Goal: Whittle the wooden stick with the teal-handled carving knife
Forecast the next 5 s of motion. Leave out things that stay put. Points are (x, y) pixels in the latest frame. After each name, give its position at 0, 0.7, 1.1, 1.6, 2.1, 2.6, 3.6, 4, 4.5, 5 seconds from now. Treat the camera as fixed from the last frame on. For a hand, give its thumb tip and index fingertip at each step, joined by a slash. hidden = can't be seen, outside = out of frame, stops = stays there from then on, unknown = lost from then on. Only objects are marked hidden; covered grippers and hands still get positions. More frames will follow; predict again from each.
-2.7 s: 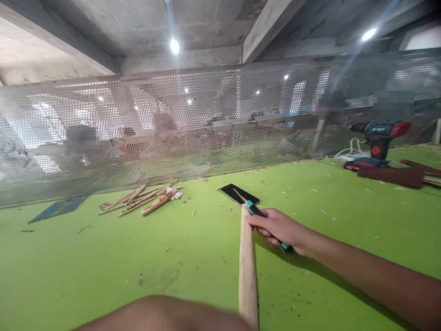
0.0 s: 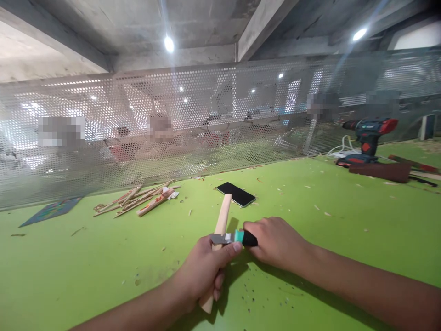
teal and black carving knife: (245, 238) (248, 225) (246, 238) (253, 206) (248, 235) (244, 231) (248, 238) stops
left hand: (242, 242)/(231, 256) (239, 239)/(231, 247) (241, 242)/(235, 246) (241, 244)/(230, 253) (243, 241)/(235, 249) (238, 239)/(229, 248) (240, 240)/(229, 251) stops
right hand: (250, 238)/(253, 241) (238, 232)/(251, 235) (238, 249)/(255, 247) (243, 214)/(253, 222) (239, 248)/(258, 248) (236, 235)/(252, 237) (239, 252)/(257, 254) stops

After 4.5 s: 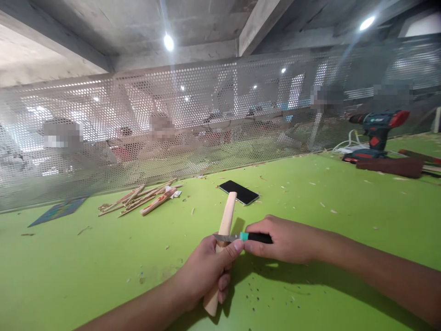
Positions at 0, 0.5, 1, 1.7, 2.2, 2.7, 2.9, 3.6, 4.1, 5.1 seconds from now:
teal and black carving knife: (252, 237) (251, 238) (251, 237) (251, 236) (251, 237) (248, 235) (247, 235) (250, 236) (249, 236) (250, 225)
left hand: (244, 240)/(232, 252) (244, 239)/(232, 252) (244, 239)/(232, 251) (245, 238)/(233, 250) (245, 239)/(234, 251) (241, 236)/(228, 258) (240, 236)/(227, 259) (242, 237)/(234, 248) (243, 235)/(230, 259) (238, 228)/(229, 250)
right hand: (243, 250)/(261, 252) (242, 251)/(261, 253) (242, 251)/(260, 253) (241, 251)/(260, 253) (242, 253)/(261, 252) (237, 249)/(258, 250) (237, 247)/(257, 248) (238, 252)/(258, 251) (241, 251)/(257, 251) (241, 233)/(257, 237)

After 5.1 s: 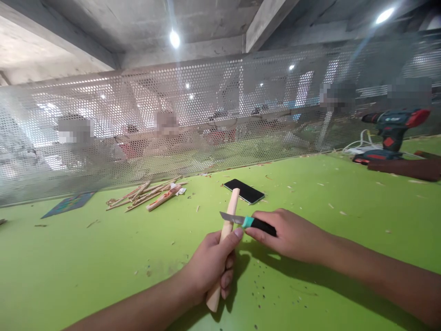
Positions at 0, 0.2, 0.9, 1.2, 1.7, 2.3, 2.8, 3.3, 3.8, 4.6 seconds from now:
pale flat wooden stick: (224, 245) (224, 245) (225, 249) (229, 251) stops
teal and black carving knife: (255, 223) (258, 217) (255, 228) (255, 231) (256, 231) (256, 231) (256, 230) (256, 231) (256, 231) (261, 209)
left hand: (243, 226)/(233, 247) (243, 227)/(233, 248) (240, 235)/(233, 250) (247, 236)/(237, 255) (247, 236)/(238, 256) (247, 238)/(238, 260) (247, 236)/(238, 257) stops
right hand: (245, 231)/(262, 236) (246, 224)/(262, 232) (245, 239)/(262, 243) (245, 243)/(262, 245) (245, 243)/(262, 246) (245, 244)/(263, 246) (245, 243)/(263, 247) (244, 243)/(262, 247) (245, 243)/(262, 248) (247, 217)/(259, 226)

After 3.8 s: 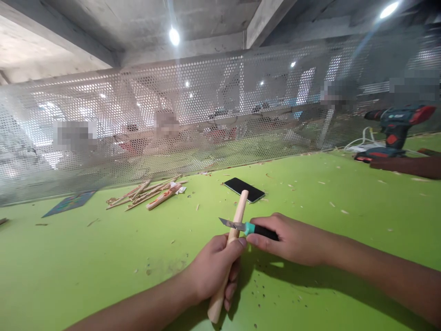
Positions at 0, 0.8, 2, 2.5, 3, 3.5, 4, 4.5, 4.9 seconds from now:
pale flat wooden stick: (229, 251) (230, 251) (226, 244) (225, 242) (229, 247) stops
teal and black carving knife: (256, 230) (261, 208) (258, 220) (256, 228) (268, 195) (260, 219) (260, 226) stops
left hand: (248, 235)/(239, 257) (251, 237)/(240, 256) (248, 233)/(238, 243) (250, 232)/(237, 243) (254, 243)/(238, 253) (255, 237)/(243, 246) stops
right hand: (245, 242)/(262, 247) (247, 216)/(260, 225) (246, 229)/(265, 237) (243, 238)/(262, 241) (255, 199)/(267, 214) (248, 229)/(265, 235) (249, 240)/(265, 243) stops

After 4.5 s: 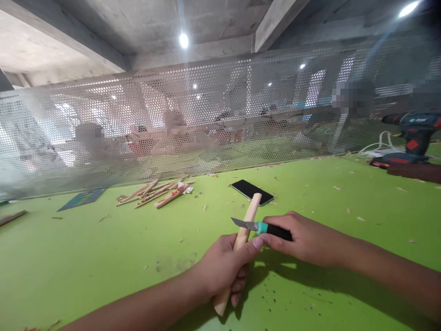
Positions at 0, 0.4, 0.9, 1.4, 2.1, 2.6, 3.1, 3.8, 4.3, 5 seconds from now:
teal and black carving knife: (269, 230) (269, 230) (268, 230) (267, 230) (268, 230) (268, 230) (266, 223) (266, 223) (265, 237) (270, 210)
left hand: (265, 238)/(250, 251) (265, 237)/(251, 252) (263, 237)/(251, 252) (264, 237)/(251, 252) (265, 236)/(252, 252) (264, 237)/(252, 251) (258, 229)/(248, 248) (261, 237)/(249, 248) (268, 246)/(253, 249) (258, 236)/(240, 248)
right hand: (259, 242)/(275, 245) (258, 240)/(275, 246) (258, 241)/(273, 245) (258, 242)/(273, 245) (257, 241)/(274, 245) (257, 240)/(274, 245) (254, 229)/(268, 239) (253, 235)/(275, 242) (253, 250)/(272, 251) (258, 218)/(269, 227)

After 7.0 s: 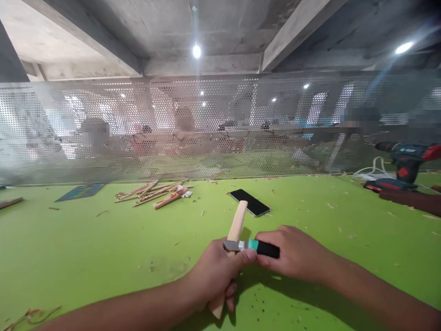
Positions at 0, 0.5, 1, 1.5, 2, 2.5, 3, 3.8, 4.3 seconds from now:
pale flat wooden stick: (229, 255) (231, 258) (232, 256) (232, 256) (228, 252) (226, 252) (223, 250) (221, 226) (220, 220)
teal and black carving knife: (260, 247) (278, 208) (262, 249) (263, 257) (257, 257) (274, 216) (268, 225) (260, 258) (283, 211)
left hand: (260, 249)/(251, 263) (256, 253)/(243, 261) (259, 257)/(247, 261) (262, 266)/(248, 264) (252, 259)/(239, 257) (245, 250)/(235, 261) (236, 235)/(236, 243) (220, 210)/(231, 222) (223, 223)/(231, 211)
right hand: (249, 257)/(269, 258) (265, 213)/(275, 226) (251, 260)/(270, 261) (252, 273)/(272, 272) (246, 263)/(257, 265) (264, 219)/(269, 228) (256, 226)/(260, 229) (238, 269)/(253, 276) (262, 210)/(275, 221)

